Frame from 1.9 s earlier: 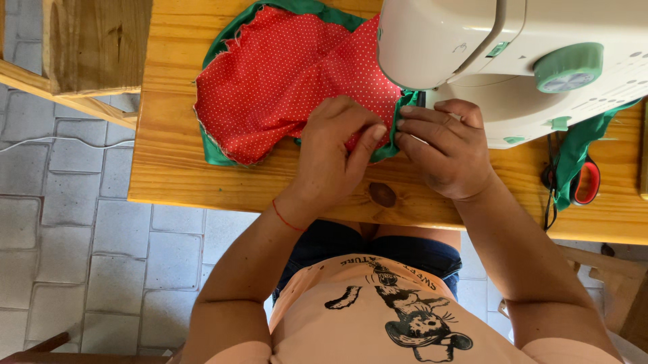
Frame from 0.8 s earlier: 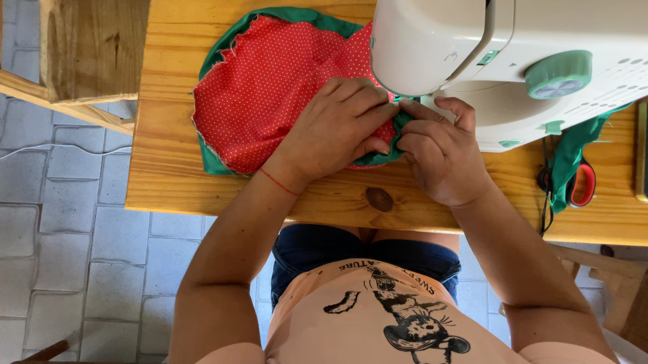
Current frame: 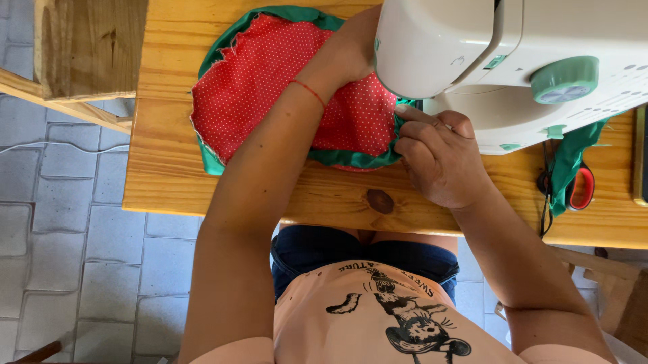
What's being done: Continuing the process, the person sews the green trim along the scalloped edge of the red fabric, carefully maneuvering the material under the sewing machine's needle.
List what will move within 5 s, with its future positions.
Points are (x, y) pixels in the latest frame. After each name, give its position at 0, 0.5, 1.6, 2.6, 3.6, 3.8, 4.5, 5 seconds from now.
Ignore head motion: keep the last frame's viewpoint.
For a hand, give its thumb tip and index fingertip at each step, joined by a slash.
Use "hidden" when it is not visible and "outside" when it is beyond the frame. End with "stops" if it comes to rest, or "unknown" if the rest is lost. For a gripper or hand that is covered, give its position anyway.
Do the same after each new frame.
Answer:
red polka-dot fabric with green trim: (288, 83) (291, 82) (292, 83) (291, 81) (291, 81) (287, 84) (299, 94) (299, 95)
left hand: (399, 44)/(409, 25) (396, 48)/(407, 34) (381, 35)/(397, 32) (387, 26)/(397, 28) (384, 21)/(391, 23) (368, 22)/(354, 2) (378, 154)/(375, 148) (386, 154)/(382, 163)
right hand: (399, 140)/(398, 148) (399, 136)/(400, 141) (409, 132)/(404, 136) (409, 125)/(403, 134) (412, 125)/(402, 130) (410, 125)/(403, 131) (402, 126)/(408, 123) (403, 133)/(397, 135)

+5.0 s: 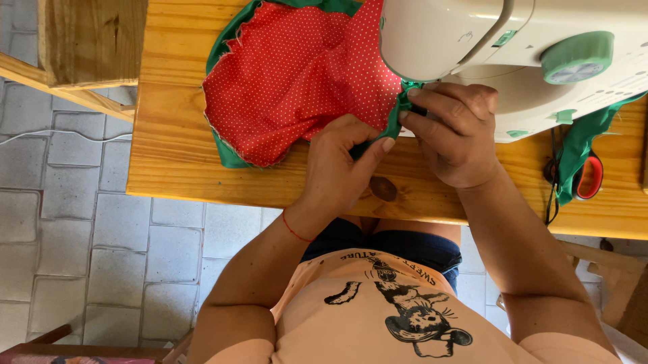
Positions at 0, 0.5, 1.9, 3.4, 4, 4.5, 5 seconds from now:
left hand: (390, 139)/(385, 148) (383, 119)/(384, 117) (398, 17)/(410, 11) (391, 24)/(393, 37) (396, 14)/(384, 36) (392, 13)/(375, 35) (393, 134)/(374, 111)
right hand: (407, 117)/(401, 119) (403, 131)/(403, 135) (403, 126)/(406, 130) (420, 115)/(410, 122) (421, 110)/(411, 118) (424, 105)/(413, 114) (412, 108)/(411, 112)

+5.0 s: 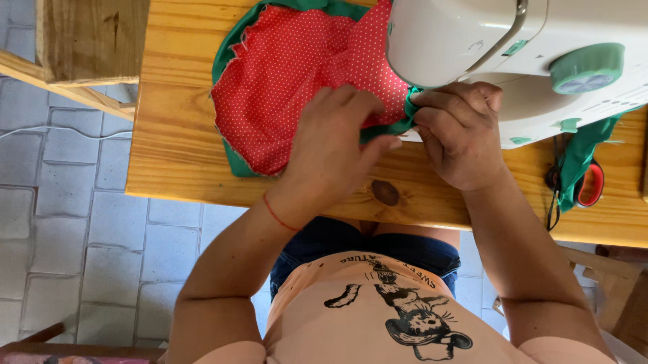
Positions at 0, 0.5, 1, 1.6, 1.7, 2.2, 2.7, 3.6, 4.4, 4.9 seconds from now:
left hand: (397, 140)/(379, 117) (400, 147)/(392, 138) (392, 136)/(392, 148) (387, 103)/(412, 104) (390, 100)/(405, 102) (366, 84)/(381, 81) (388, 38)/(386, 44) (385, 39)/(382, 36) (390, 30)/(383, 32) (385, 21)/(390, 26)
right hand: (417, 115)/(416, 118) (410, 118)/(411, 108) (409, 122)/(402, 114) (408, 145)/(402, 142) (410, 146)/(401, 142) (415, 134)/(403, 134) (399, 136)/(397, 133) (406, 135)/(407, 132) (418, 125)/(414, 124) (418, 123)/(411, 121)

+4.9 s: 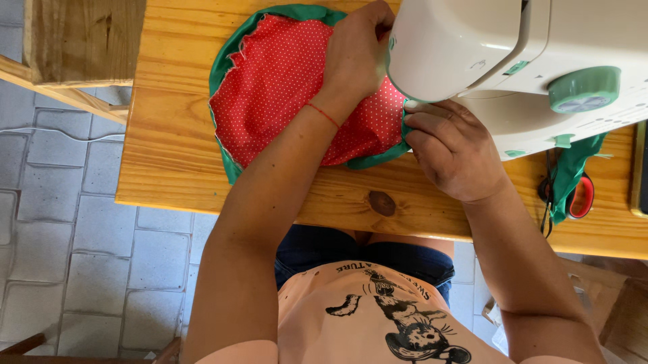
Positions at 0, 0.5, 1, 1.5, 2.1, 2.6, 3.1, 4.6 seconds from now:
red polka-dot fabric with green trim: (307, 85) (306, 84) (302, 94) (310, 103) (310, 101) (311, 101) (314, 102) (308, 97)
left hand: (383, 35)/(388, 40) (387, 30)/(386, 36) (374, 101)/(366, 106) (395, 152)/(398, 148) (399, 141)/(399, 142) (405, 163)/(405, 163) (401, 150)/(395, 157) (402, 41)/(416, 40)
right hand: (417, 137)/(409, 135) (413, 138)/(404, 136) (410, 134)/(406, 132) (416, 130)/(410, 119) (417, 126)/(413, 132) (409, 142)/(406, 146) (407, 152)/(401, 148) (414, 147)/(404, 146)

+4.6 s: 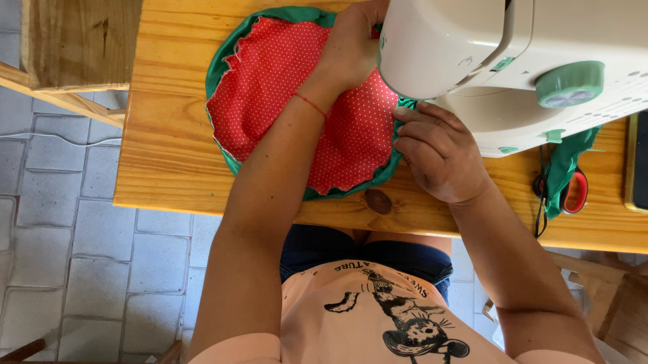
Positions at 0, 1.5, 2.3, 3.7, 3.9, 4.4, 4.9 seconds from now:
left hand: (393, 40)/(407, 39) (389, 27)/(389, 33) (383, 25)/(382, 29) (392, 144)/(386, 146) (382, 136)/(381, 148) (390, 134)/(392, 141) (401, 145)/(395, 148)
right hand: (407, 144)/(397, 143) (414, 136)/(403, 135) (411, 128)/(403, 130) (402, 130)/(402, 118) (401, 131)/(411, 108) (412, 126)/(415, 122) (407, 127)/(400, 123)

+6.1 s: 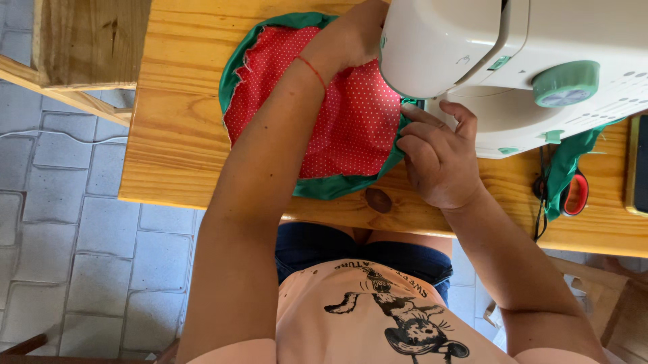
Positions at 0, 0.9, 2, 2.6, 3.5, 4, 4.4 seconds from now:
left hand: (391, 43)/(391, 48) (388, 35)/(378, 38) (394, 24)/(375, 37) (388, 24)/(378, 39) (390, 26)/(373, 38) (388, 22)/(379, 40) (383, 16)/(373, 38)
right hand: (414, 136)/(404, 147) (414, 140)/(403, 144) (405, 133)/(400, 135) (414, 131)/(401, 135) (410, 129)/(402, 132) stops

